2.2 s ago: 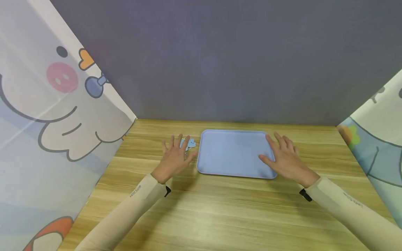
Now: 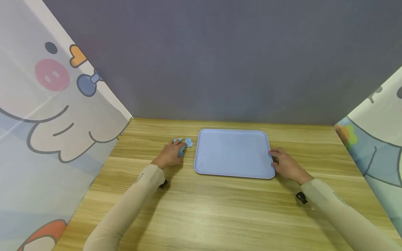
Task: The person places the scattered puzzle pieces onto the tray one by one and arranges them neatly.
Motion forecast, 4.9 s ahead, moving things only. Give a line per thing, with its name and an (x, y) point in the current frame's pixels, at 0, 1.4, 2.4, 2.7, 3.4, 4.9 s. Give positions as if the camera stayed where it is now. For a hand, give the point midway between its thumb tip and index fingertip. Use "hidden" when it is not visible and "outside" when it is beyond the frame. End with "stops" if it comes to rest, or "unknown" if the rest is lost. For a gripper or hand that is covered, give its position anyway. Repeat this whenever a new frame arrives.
small oblong blue puzzle piece: (182, 151) (181, 150) (181, 149) (182, 148) (188, 145) (203, 139)
left hand: (183, 153) (181, 154) (183, 152) (183, 152) (189, 148) (207, 143)

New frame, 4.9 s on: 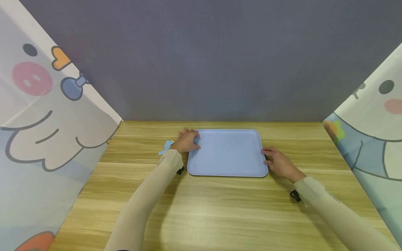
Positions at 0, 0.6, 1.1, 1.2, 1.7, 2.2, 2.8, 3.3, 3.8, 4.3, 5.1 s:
left hand: (199, 144) (199, 142) (201, 141) (200, 141) (188, 139) (175, 149) (168, 155) (164, 153) (164, 152) (167, 144) (169, 143)

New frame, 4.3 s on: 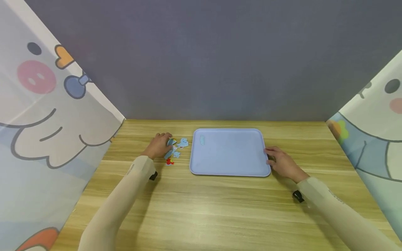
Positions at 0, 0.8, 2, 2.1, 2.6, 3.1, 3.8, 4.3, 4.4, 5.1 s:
triangular blue puzzle piece: (171, 142) (171, 141) (198, 137) (201, 138) (208, 137) (209, 138) stops
left hand: (170, 143) (171, 142) (198, 139) (201, 139) (208, 139) (211, 139) (207, 136) (196, 139) (194, 139) (176, 148)

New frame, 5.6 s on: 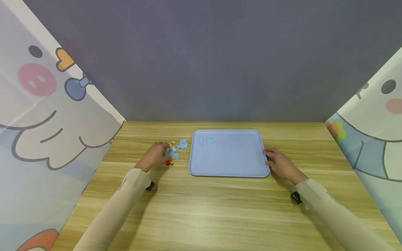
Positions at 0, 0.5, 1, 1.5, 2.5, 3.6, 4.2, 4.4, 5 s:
blue puzzle piece with yellow figure: (171, 146) (171, 145) (172, 145) (172, 145) (175, 140) (206, 137) (217, 136) (221, 137) (224, 138)
left hand: (168, 154) (170, 150) (171, 148) (171, 148) (177, 142) (209, 138) (220, 140) (222, 142) (226, 139)

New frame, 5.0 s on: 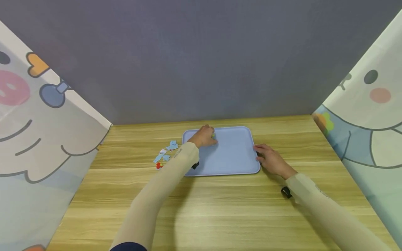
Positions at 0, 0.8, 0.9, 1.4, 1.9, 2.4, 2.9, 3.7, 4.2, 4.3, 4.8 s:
left hand: (216, 138) (192, 132) (189, 134) (175, 138) (163, 143) (155, 154) (158, 157) (157, 162) (158, 162) (157, 160) (160, 153)

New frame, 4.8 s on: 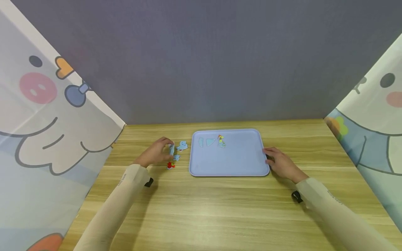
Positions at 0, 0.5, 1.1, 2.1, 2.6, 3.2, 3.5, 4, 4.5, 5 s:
long blue puzzle piece with white tip: (172, 150) (183, 146) (194, 144) (216, 143) (226, 143) (231, 140) stops
left hand: (171, 152) (181, 149) (194, 147) (218, 147) (229, 146) (234, 145) (233, 146) (228, 143) (208, 144) (191, 151)

